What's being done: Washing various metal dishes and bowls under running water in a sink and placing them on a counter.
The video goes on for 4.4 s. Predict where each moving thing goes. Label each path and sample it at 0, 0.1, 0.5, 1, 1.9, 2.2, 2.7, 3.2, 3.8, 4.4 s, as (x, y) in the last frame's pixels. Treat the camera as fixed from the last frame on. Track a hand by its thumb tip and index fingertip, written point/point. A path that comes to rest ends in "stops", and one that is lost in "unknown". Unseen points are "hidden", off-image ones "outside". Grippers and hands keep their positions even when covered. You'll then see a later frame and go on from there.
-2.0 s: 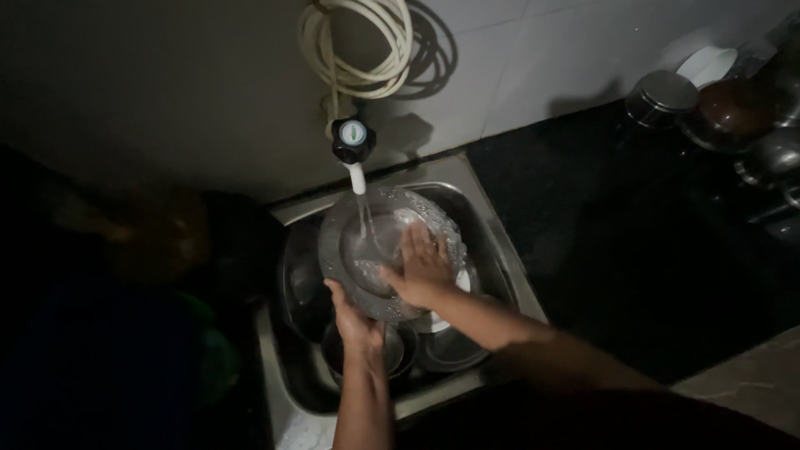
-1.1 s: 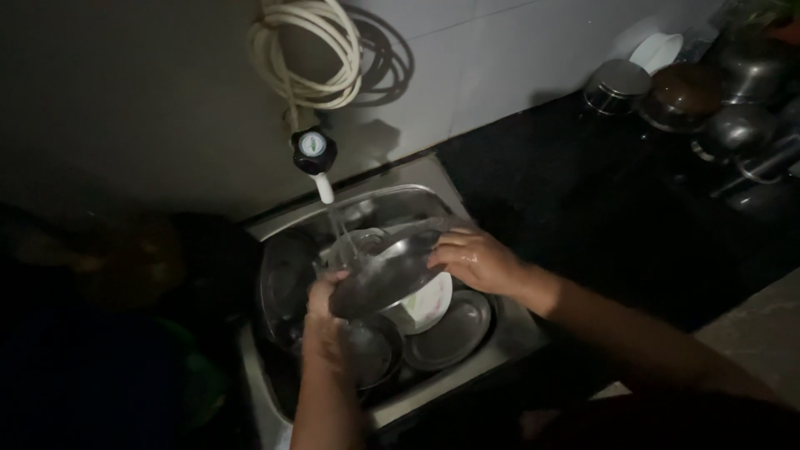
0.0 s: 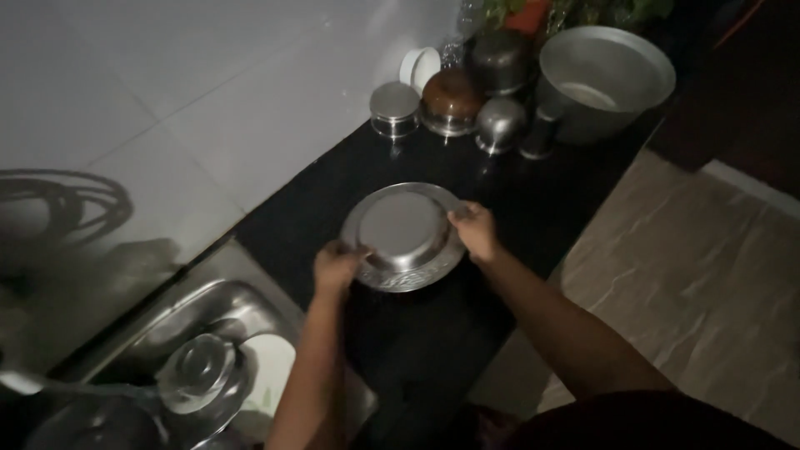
steel plate with embossed rim: (404, 235) (420, 217) (431, 183) (431, 179) (447, 156) stops
white plate with floral print: (265, 375) (265, 375) (265, 375) (265, 375) (265, 375) (274, 347) (216, 339) (114, 392) (94, 377) (82, 385)
left hand: (369, 248)/(350, 244) (392, 233)/(372, 230) (417, 223)/(384, 193) (401, 231)/(377, 201) (322, 344)/(296, 342) (323, 331)/(322, 331) (176, 336)/(192, 323) (103, 378)/(131, 348) (70, 394)/(102, 362) (103, 392)/(121, 368)
right hand: (449, 212)/(456, 203) (463, 200)/(465, 190) (447, 179)/(466, 161) (459, 169)/(476, 152) (407, 241)/(436, 217) (411, 255)/(441, 229) (375, 271)/(390, 246) (113, 378)/(92, 342) (194, 428)/(153, 395) (114, 336)/(144, 281)

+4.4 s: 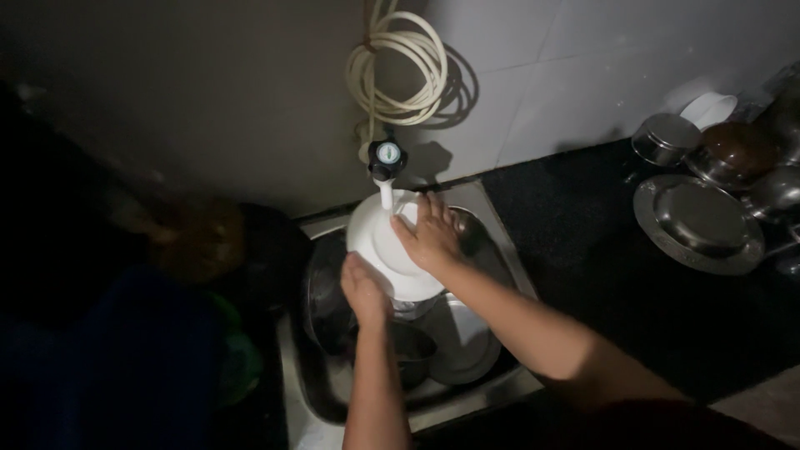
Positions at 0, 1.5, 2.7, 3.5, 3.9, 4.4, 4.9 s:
white plate with floral print: (396, 245) (397, 244) (392, 240) (419, 238) (420, 265) (398, 255) (407, 262)
left hand: (352, 259)/(365, 248) (341, 259)/(360, 244) (334, 257)/(354, 241) (407, 246)/(373, 236) (378, 219)/(395, 226) (343, 270)/(366, 243) (352, 278)/(383, 252)
right hand: (394, 222)/(424, 193) (395, 311)/(410, 264) (430, 307)/(425, 269) (434, 234)/(440, 211) (414, 263)/(417, 234) (416, 310)/(400, 284) (400, 256)/(429, 210)

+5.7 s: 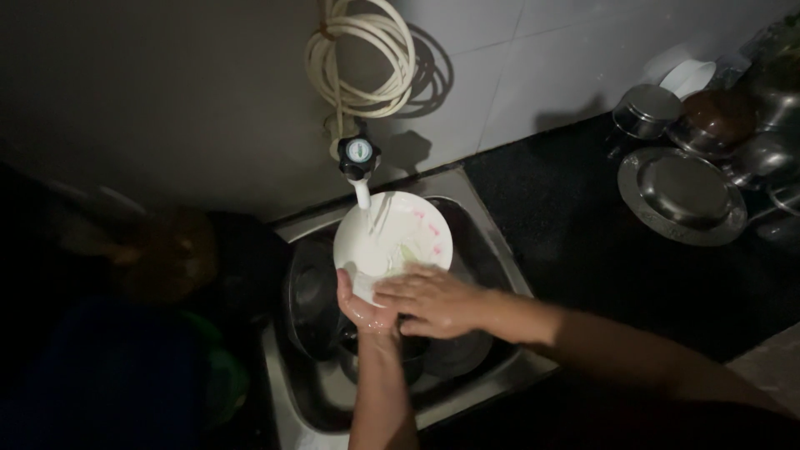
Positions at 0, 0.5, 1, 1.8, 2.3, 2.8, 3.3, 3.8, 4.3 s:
white plate with floral print: (392, 246) (394, 254) (376, 243) (381, 241) (385, 252) (375, 250) (392, 263) (440, 247) (615, 191)
left hand: (338, 271)/(368, 243) (332, 273)/(362, 246) (323, 268)/(355, 238) (339, 261)/(360, 242) (335, 247)/(353, 241) (345, 247)/(343, 255) (357, 261)/(342, 261) (402, 248)/(390, 248) (568, 245)/(553, 210)
right hand: (400, 334)/(375, 294) (372, 274)/(372, 227) (384, 315)/(377, 275) (400, 281)/(386, 262) (421, 265)/(416, 256) (400, 233)/(396, 237) (429, 255)/(430, 252) (495, 246)/(493, 244) (656, 218)/(652, 221)

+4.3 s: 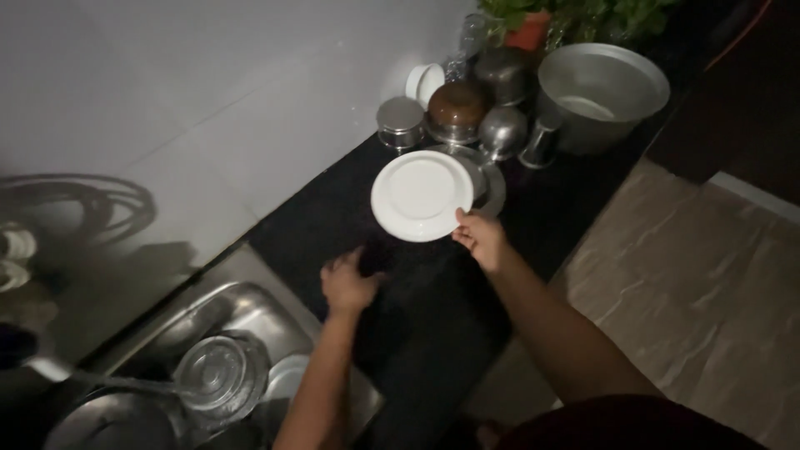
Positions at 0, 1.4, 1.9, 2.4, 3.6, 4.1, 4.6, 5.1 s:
white plate with floral print: (422, 195) (440, 166) stops
small steel pot with loop handles: hidden hidden outside (101, 431) (68, 425) (108, 427) (83, 424) (112, 418)
left hand: (382, 276)/(359, 247) (197, 333)/(200, 324) (121, 336)/(142, 319) (115, 354)/(126, 351) (129, 402)/(110, 401) (127, 341)/(132, 337) (121, 369)/(110, 352) (130, 346)/(142, 339)
right hand: (457, 211)/(456, 213) (389, 241)/(394, 236) (261, 449)/(250, 445) (168, 368)/(165, 370) (153, 323)/(145, 333) (162, 349)/(180, 367) (165, 335)/(178, 348) (149, 392)/(178, 403)

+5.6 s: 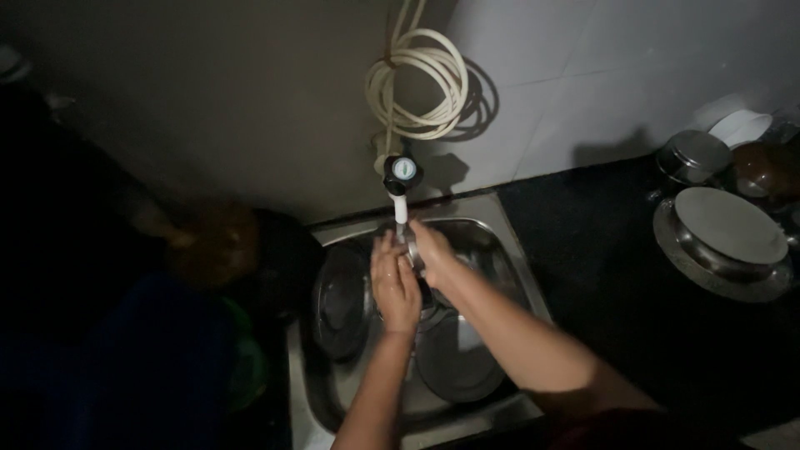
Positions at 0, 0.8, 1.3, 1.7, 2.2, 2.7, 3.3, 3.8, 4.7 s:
small steel pot with loop handles: (408, 260) (420, 267) (429, 262) (426, 272) (420, 278) (439, 267) (419, 272) (432, 261) (421, 265)
left hand: (409, 259)/(407, 246) (409, 234)/(406, 219) (391, 246)/(395, 249) (391, 228)/(398, 225) (390, 218)/(410, 230) (383, 235)/(391, 242) (382, 256)/(388, 256) (385, 240)/(391, 235) (401, 242)/(399, 240)
right hand: (414, 220)/(401, 233) (428, 237)/(420, 237) (458, 228)/(447, 234) (457, 239)/(443, 248) (443, 324)/(456, 321) (423, 318)/(431, 317) (414, 216)/(410, 215) (398, 276)/(386, 286) (407, 257)/(395, 260)

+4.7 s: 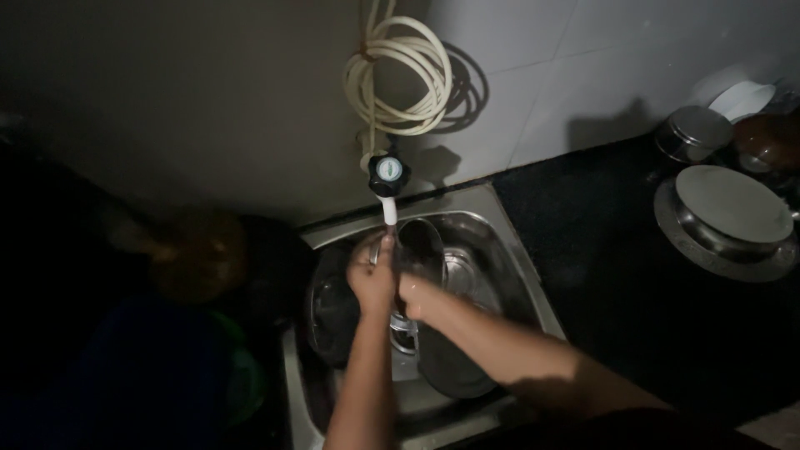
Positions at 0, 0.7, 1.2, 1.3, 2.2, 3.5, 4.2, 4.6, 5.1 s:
small steel pot with loop handles: (414, 262) (406, 261) (432, 238) (429, 242) (431, 262) (420, 254) (430, 259) (423, 261) (418, 247)
left hand: (389, 242)/(388, 240) (404, 220)/(391, 225) (391, 244)/(392, 244) (407, 248)/(384, 245) (375, 225)/(391, 225) (366, 264)/(376, 255) (378, 276)/(390, 267) (371, 265)/(380, 253) (365, 272)/(378, 266)
right hand: (400, 254)/(389, 258) (423, 250)/(413, 257) (479, 231)/(464, 238) (477, 235)/(460, 239) (421, 322)/(430, 314) (382, 240)/(382, 236) (415, 301)/(417, 294) (421, 258)/(419, 247) (389, 277)/(382, 264)

